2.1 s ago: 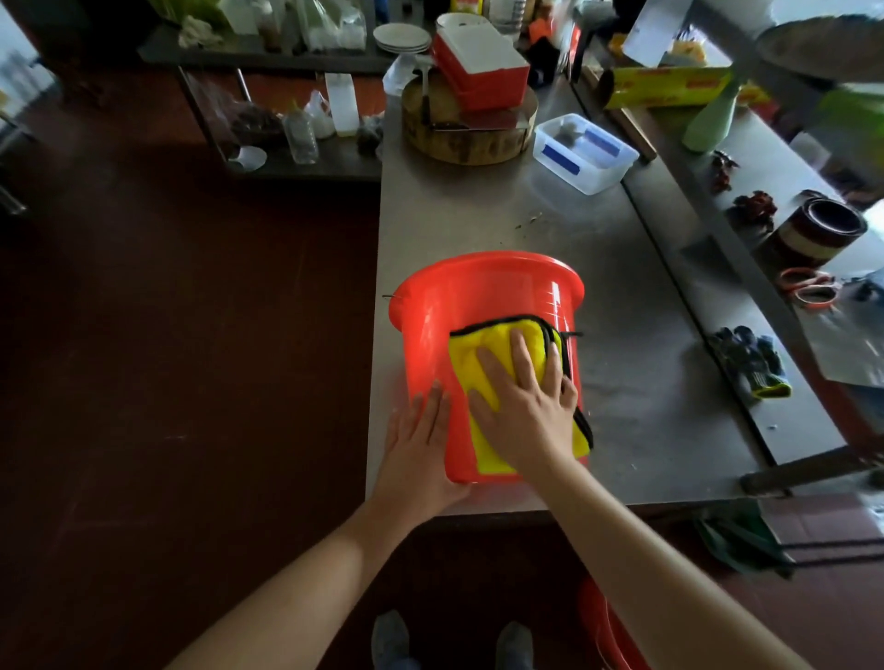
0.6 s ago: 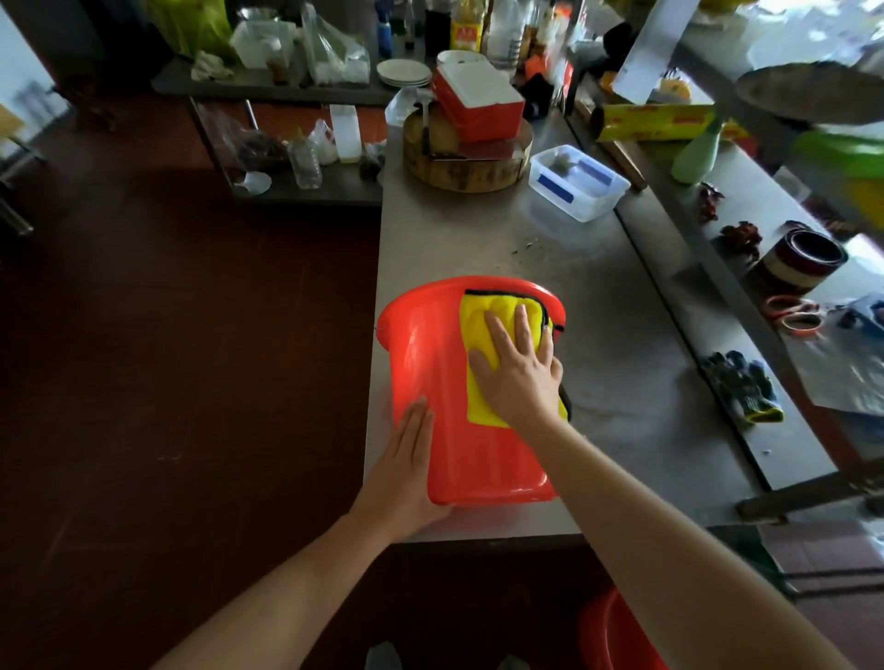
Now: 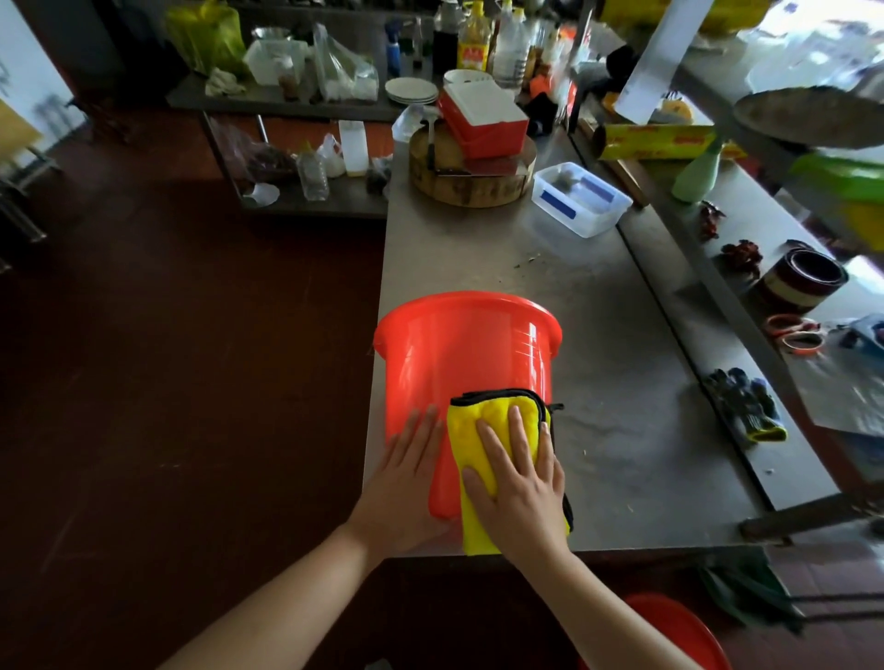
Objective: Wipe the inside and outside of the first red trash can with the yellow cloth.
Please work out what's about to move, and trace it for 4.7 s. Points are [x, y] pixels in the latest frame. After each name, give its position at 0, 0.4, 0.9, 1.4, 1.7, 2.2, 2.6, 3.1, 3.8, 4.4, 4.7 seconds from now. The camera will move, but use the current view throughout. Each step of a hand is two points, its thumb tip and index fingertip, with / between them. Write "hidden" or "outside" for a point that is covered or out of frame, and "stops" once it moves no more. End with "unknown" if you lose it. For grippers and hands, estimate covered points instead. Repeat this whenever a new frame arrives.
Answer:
red plastic bucket with wire handle: [470, 402] [462, 402] [437, 404] [442, 400] [427, 413] [451, 416] stops
yellow cloth with black trim: [506, 467] [492, 354] [461, 472] [472, 470] [491, 457] [495, 457] [476, 418] [467, 373] [507, 383] [456, 381] [513, 386]
left hand: [467, 507]/[439, 419] [445, 512]/[416, 417] [405, 515]/[360, 429] [440, 513]/[416, 420] [426, 535]/[376, 443] [442, 538]/[394, 447] [438, 533]/[413, 441] [424, 532]/[393, 443] [446, 528]/[421, 432] [441, 529]/[406, 433] [444, 526]/[411, 431]
right hand: [469, 464]/[487, 418] [458, 353]/[475, 318] [424, 486]/[439, 434] [443, 473]/[460, 424] [463, 451]/[480, 405] [454, 454]/[473, 404] [427, 413]/[443, 368] [430, 376]/[444, 332] [490, 365]/[512, 339] [423, 387]/[436, 345] [499, 368]/[519, 347]

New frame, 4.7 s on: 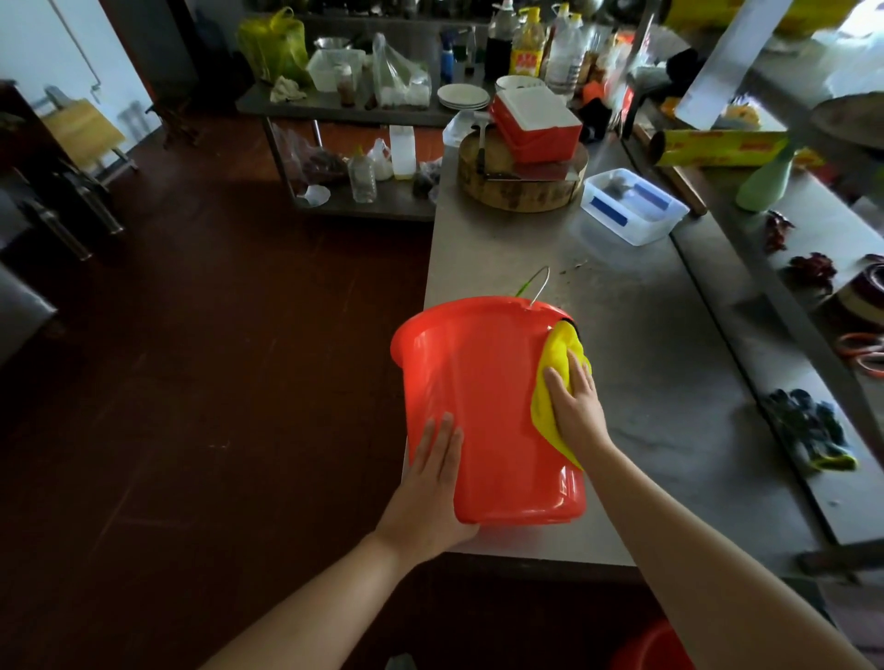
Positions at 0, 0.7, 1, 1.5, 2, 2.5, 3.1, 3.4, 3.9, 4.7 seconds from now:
yellow cloth with black trim: [559, 390] [551, 412] [511, 433] [567, 434] [552, 455] [516, 478] [542, 486] [522, 410] [515, 374] [505, 376]
left hand: [484, 522]/[457, 426] [481, 521]/[450, 425] [487, 522]/[466, 431] [494, 522]/[462, 424] [485, 523]/[450, 421] [489, 513]/[485, 437] [497, 521]/[458, 424] [486, 517]/[463, 422] [486, 513]/[455, 414] [456, 507]/[423, 416]
right hand: [546, 370]/[567, 351] [529, 409]/[547, 373] [468, 443]/[482, 397] [546, 428]/[570, 398] [529, 461]/[547, 419] [477, 500]/[490, 449] [497, 494]/[517, 443] [474, 407]/[493, 367] [471, 375]/[489, 341] [464, 368]/[482, 333]

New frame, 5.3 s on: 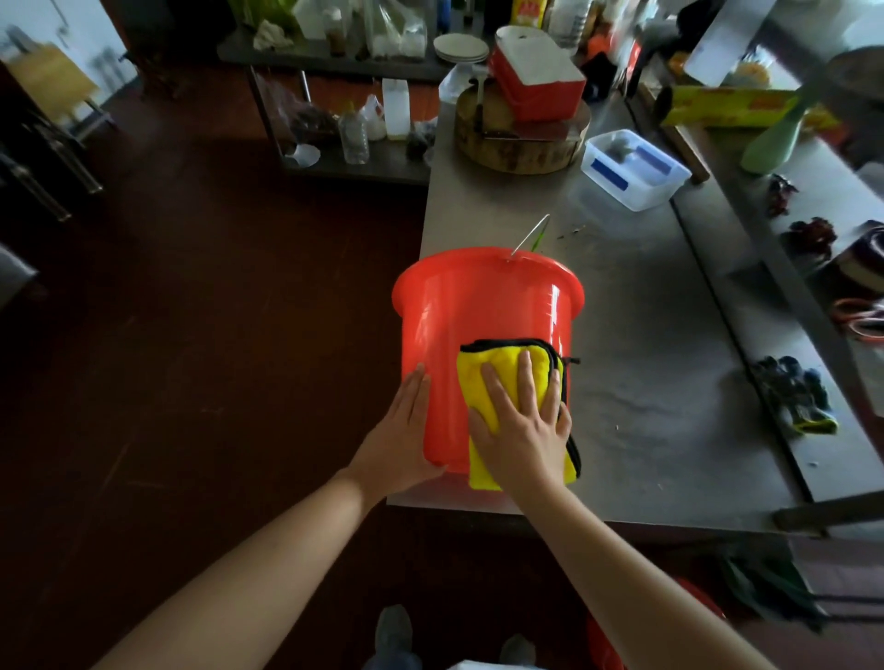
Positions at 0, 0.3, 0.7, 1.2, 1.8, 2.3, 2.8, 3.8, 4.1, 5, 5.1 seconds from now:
red plastic bucket with wire handle: [488, 361] [498, 361] [494, 362] [484, 369] [495, 369] [490, 369] [499, 372] [521, 379] [512, 375] [522, 385] [533, 388]
yellow cloth with black trim: [515, 412] [519, 432] [528, 340] [529, 396] [532, 420] [528, 331] [550, 424] [598, 353] [588, 319] [605, 338] [620, 343]
left hand: [456, 467]/[424, 374] [482, 447]/[469, 372] [472, 467]/[453, 364] [475, 483]/[433, 390] [483, 476]/[461, 379] [482, 475]/[456, 378] [501, 479]/[474, 379] [516, 345]/[504, 311] [513, 304]/[507, 271] [526, 282]/[558, 265] [540, 280]/[572, 265]
right hand: [472, 412]/[493, 367] [479, 432]/[499, 385] [491, 330]/[514, 292] [488, 392]/[508, 349] [489, 406]/[510, 363] [488, 324]/[509, 290] [524, 425]/[530, 380] [593, 342]/[592, 302] [584, 309]/[587, 271] [600, 327]/[608, 295] [614, 330]/[623, 297]

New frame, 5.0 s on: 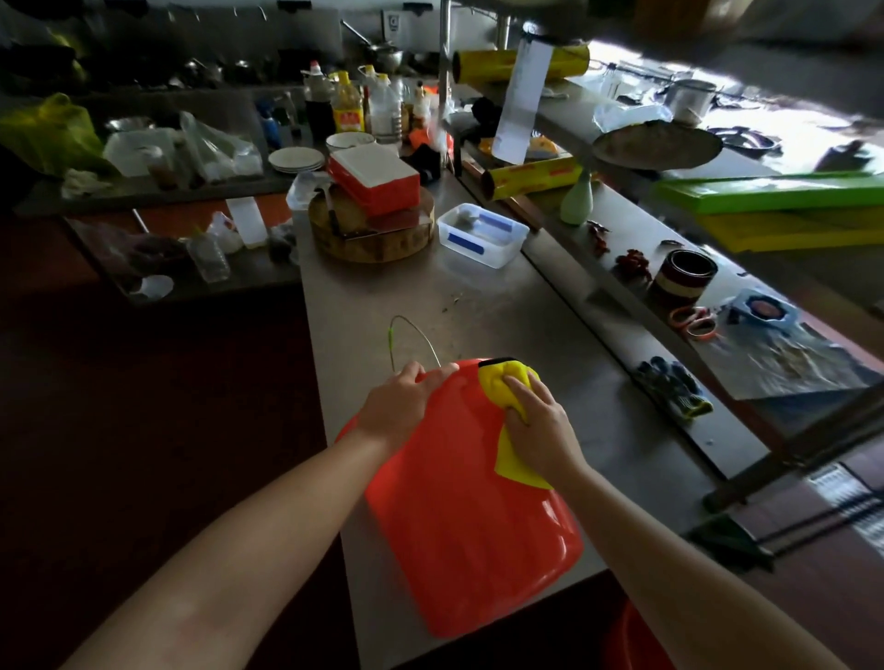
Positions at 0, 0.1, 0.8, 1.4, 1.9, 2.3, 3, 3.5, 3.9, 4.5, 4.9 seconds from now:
red plastic bucket with wire handle: [463, 493] [474, 493] [525, 431] [435, 473] [444, 483] [450, 480] [462, 473] [470, 474] [473, 475] [476, 478] [482, 482]
yellow cloth with black trim: [519, 419] [534, 419] [582, 335] [447, 417] [429, 419] [444, 416] [440, 418] [484, 417] [496, 420] [478, 444] [513, 444]
left hand: [431, 390]/[454, 364] [443, 383]/[467, 360] [389, 409]/[382, 393] [342, 465]/[342, 445] [383, 477]/[361, 440] [429, 516]/[376, 458] [463, 513]/[396, 455] [478, 512]/[409, 458] [480, 513]/[411, 458] stops
right hand: [511, 410]/[507, 377] [524, 409]/[520, 376] [567, 335]/[554, 299] [424, 423]/[409, 392] [382, 429]/[384, 393] [404, 423]/[402, 384] [396, 422]/[398, 387] [440, 418]/[442, 386] [458, 422]/[455, 389] [439, 450]/[432, 413] [471, 444]/[468, 409]

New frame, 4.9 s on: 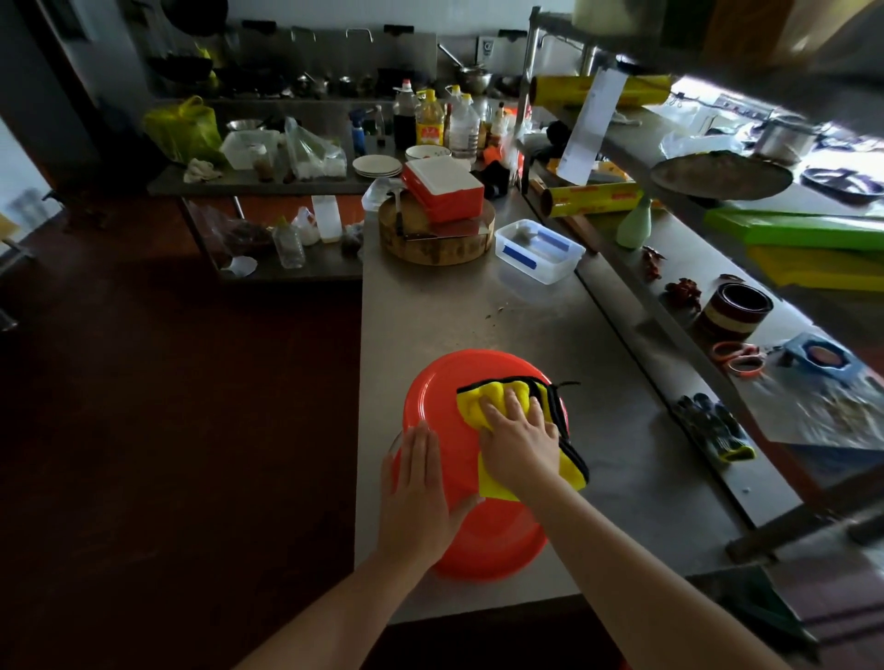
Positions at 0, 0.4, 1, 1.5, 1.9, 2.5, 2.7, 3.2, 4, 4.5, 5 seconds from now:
yellow cloth with black trim: [519, 435] [521, 449] [496, 463] [476, 409] [488, 448] [488, 395] [498, 427] [503, 431] [520, 454] [512, 404] [527, 429]
right hand: [479, 427]/[483, 397] [486, 444]/[487, 409] [459, 453]/[451, 426] [434, 396]/[434, 374] [447, 443]/[446, 413] [451, 388]/[453, 365] [460, 423]/[461, 394] [461, 421]/[460, 394] [482, 448]/[481, 419] [478, 400]/[477, 380] [491, 418]/[488, 393]

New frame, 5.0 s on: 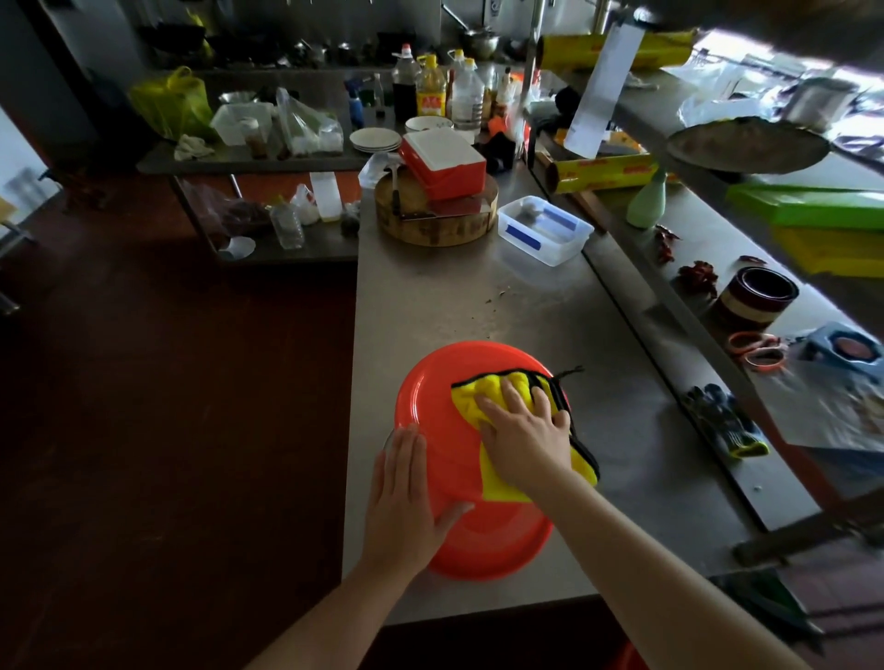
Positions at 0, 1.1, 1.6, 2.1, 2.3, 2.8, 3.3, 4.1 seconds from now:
yellow cloth with black trim: [521, 432] [533, 430] [459, 387] [517, 393] [539, 423] [507, 491] [466, 429] [504, 367]
right hand: [481, 420]/[480, 392] [496, 414]/[496, 390] [424, 379]/[420, 357] [485, 384]/[485, 363] [509, 414]/[506, 395] [476, 477]/[467, 449] [433, 410]/[426, 396] [480, 355]/[479, 338]

